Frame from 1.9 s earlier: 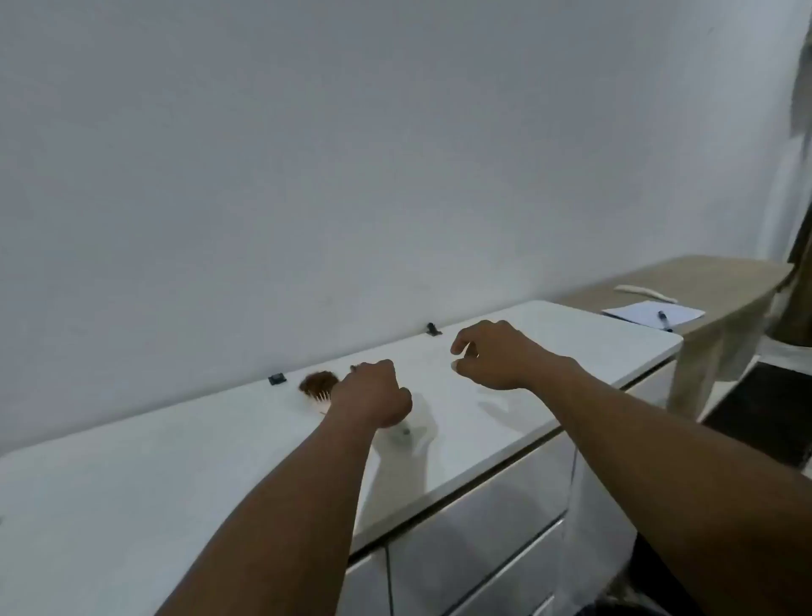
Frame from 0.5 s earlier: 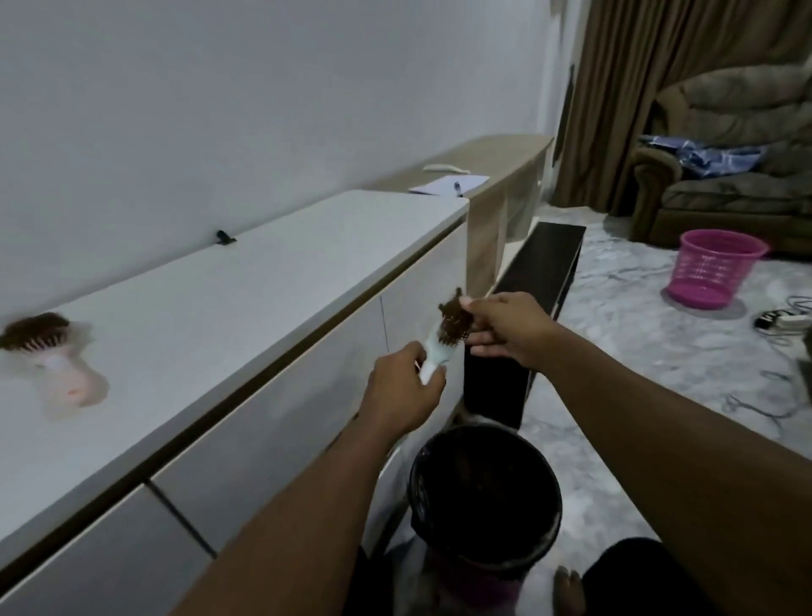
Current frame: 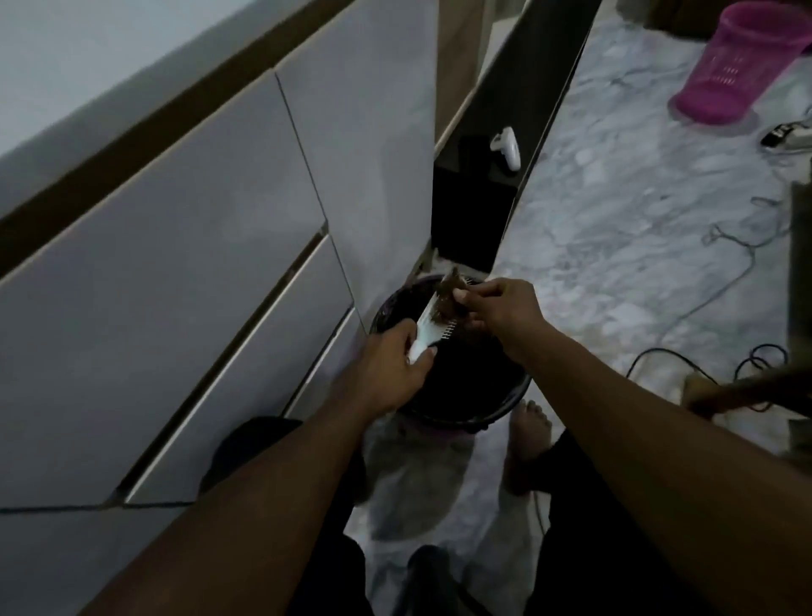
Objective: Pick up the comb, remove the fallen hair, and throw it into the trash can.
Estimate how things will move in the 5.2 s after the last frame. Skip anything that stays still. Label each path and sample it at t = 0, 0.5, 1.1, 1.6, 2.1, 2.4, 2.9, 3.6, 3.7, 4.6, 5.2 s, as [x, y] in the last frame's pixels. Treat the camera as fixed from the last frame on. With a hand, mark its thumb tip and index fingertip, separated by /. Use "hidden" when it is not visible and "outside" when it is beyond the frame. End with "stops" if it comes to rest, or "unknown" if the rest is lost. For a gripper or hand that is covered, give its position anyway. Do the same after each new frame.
pale mint hairbrush: [420, 345] [414, 371] [426, 344] [427, 341] [440, 339] [429, 338] [430, 336] [420, 340] [419, 339] [432, 336] [434, 336]
clump of brown hair: [447, 298] [431, 338] [439, 318] [451, 313] [465, 315] [451, 312] [454, 308] hidden hidden hidden hidden
left hand: [435, 346]/[413, 351] [423, 374]/[409, 380] [435, 350]/[423, 347] [438, 342]/[425, 348] [450, 343]/[438, 349] [438, 335]/[430, 348] [438, 335]/[428, 347] [431, 336]/[423, 349] [430, 336]/[420, 346] [442, 335]/[432, 342] [445, 335]/[441, 338]
right hand: [457, 298]/[465, 303] [449, 329]/[455, 335] [442, 311]/[443, 315] [455, 295]/[458, 300] [456, 292]/[458, 294] [449, 296]/[452, 293] [447, 307]/[450, 302] [450, 321]/[461, 312] [454, 325]/[465, 316] [452, 307]/[451, 317] [444, 297]/[462, 325]

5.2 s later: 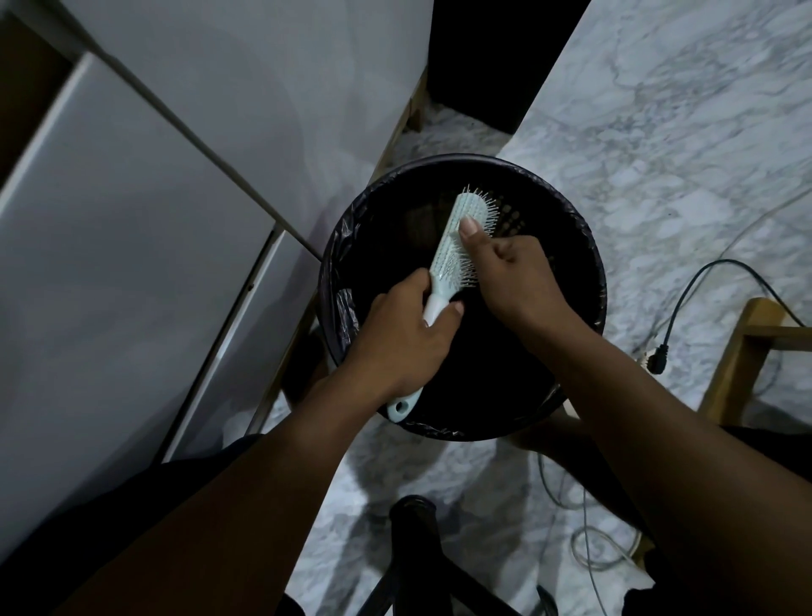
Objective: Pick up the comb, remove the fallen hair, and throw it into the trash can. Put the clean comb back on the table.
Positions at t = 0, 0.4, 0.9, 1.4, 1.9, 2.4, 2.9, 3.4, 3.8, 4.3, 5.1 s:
pale mint hairbrush: [439, 296] [430, 290] [442, 310] [433, 299] [445, 318] [444, 322] [409, 318] [371, 320] hidden hidden hidden
left hand: [461, 297]/[451, 300] [452, 286]/[443, 294] [463, 312]/[449, 317] [452, 294]/[446, 302] [464, 320]/[459, 325] [463, 325]/[452, 327] [427, 321]/[406, 335] [405, 353]/[356, 348] unknown
right hand: [463, 218]/[497, 282] [495, 215]/[477, 262] [477, 226]/[492, 284] [506, 227]/[497, 240] [480, 227]/[485, 236] [534, 228]/[513, 250] [462, 271]/[491, 245] [495, 262]/[500, 251] unknown

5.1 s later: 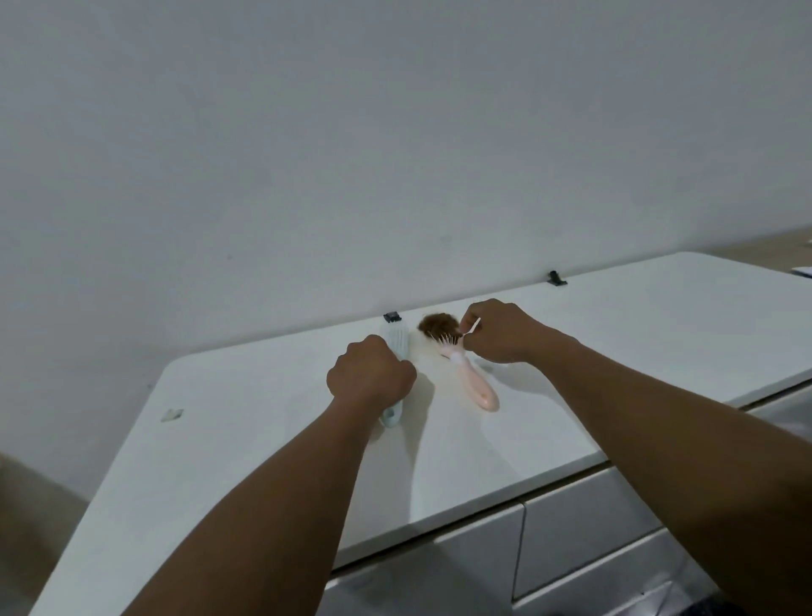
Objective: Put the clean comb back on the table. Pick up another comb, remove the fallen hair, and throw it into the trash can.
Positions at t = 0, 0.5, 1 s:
pale mint hairbrush: [395, 366] [404, 405] [404, 405]
left hand: [397, 363]/[383, 362] [432, 326]/[404, 321] [472, 355]/[452, 353]
right hand: [470, 339]/[463, 335] [480, 329]/[479, 324] [498, 331]/[496, 327]

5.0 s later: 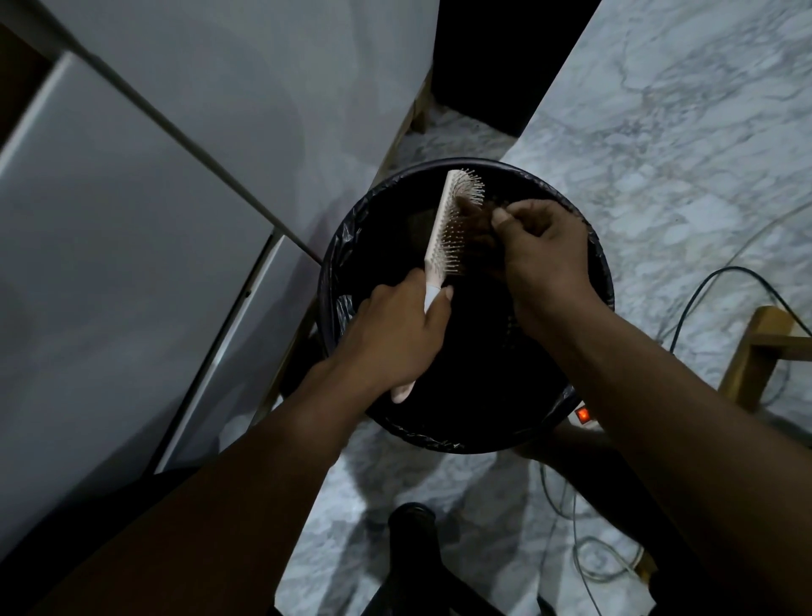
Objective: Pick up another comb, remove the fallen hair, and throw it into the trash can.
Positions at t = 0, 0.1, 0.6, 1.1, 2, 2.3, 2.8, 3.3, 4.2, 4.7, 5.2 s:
pale pink hairbrush: [434, 282] [434, 281] [438, 287] [435, 286] [425, 282] [436, 288] [413, 275] [404, 274] [435, 275] stops
clump of brown hair: [476, 232] [479, 233] [482, 237] [493, 224] [480, 235] [495, 227] [479, 243] hidden hidden hidden hidden
left hand: [451, 284]/[432, 304] [449, 283]/[429, 306] [456, 290]/[434, 310] [446, 292]/[427, 307] [441, 281]/[420, 304] [453, 290]/[431, 306] [430, 275]/[411, 296] [422, 273]/[398, 285] [454, 275]/[432, 308] [455, 275]/[431, 308] [457, 283]/[430, 315]
right hand: [490, 208]/[496, 212] [497, 216]/[505, 205] [472, 213]/[481, 220] [445, 218]/[477, 196] [497, 203]/[505, 206] [442, 231]/[471, 203] [484, 229]/[491, 222] [486, 259]/[487, 264] [486, 209]/[487, 238] [491, 187]/[456, 217] [522, 189]/[486, 224]

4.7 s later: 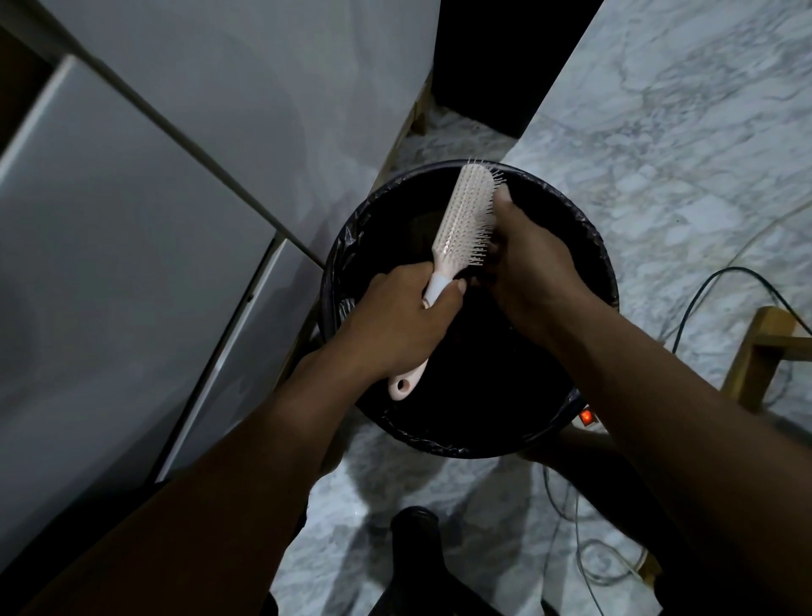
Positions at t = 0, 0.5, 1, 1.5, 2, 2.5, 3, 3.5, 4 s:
pale pink hairbrush: [440, 278] [441, 284] [453, 300] [434, 296] [445, 303] [412, 304] [395, 307] [413, 300] hidden
left hand: [460, 278]/[436, 312] [462, 286]/[435, 318] [475, 307]/[444, 338] [456, 295]/[432, 332] [463, 313]/[436, 340] [427, 307]/[407, 323] [414, 307]/[390, 328] [456, 303]/[391, 340] unknown
right hand: [496, 189]/[459, 219] [526, 191]/[491, 226] [511, 191]/[509, 211] [440, 242]/[475, 215] [512, 205]/[511, 232] [481, 245]/[489, 261] [452, 248]/[464, 264] [527, 251]/[524, 218] unknown

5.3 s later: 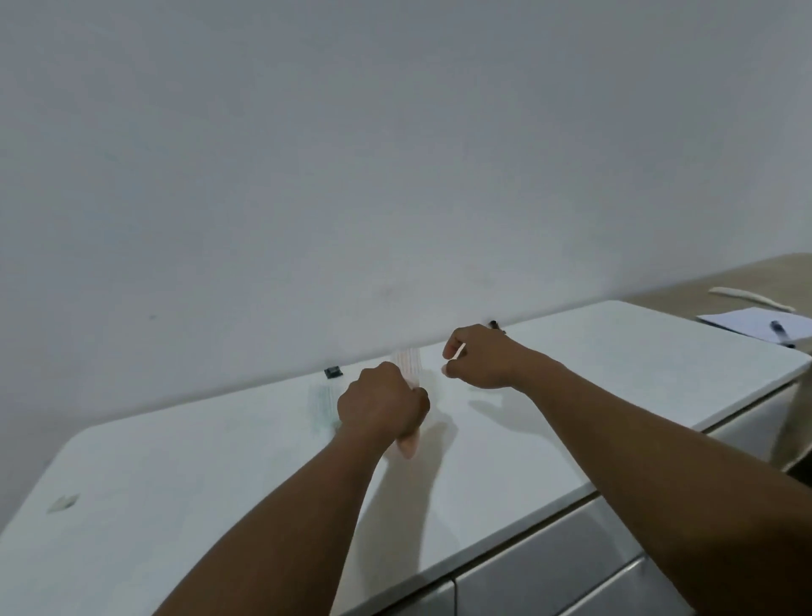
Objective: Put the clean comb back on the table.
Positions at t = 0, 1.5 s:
pale pink hairbrush: [407, 396] [389, 420]
left hand: [414, 387]/[395, 387] [326, 437]/[316, 435]
right hand: [446, 366]/[447, 357] [395, 438]/[400, 429]

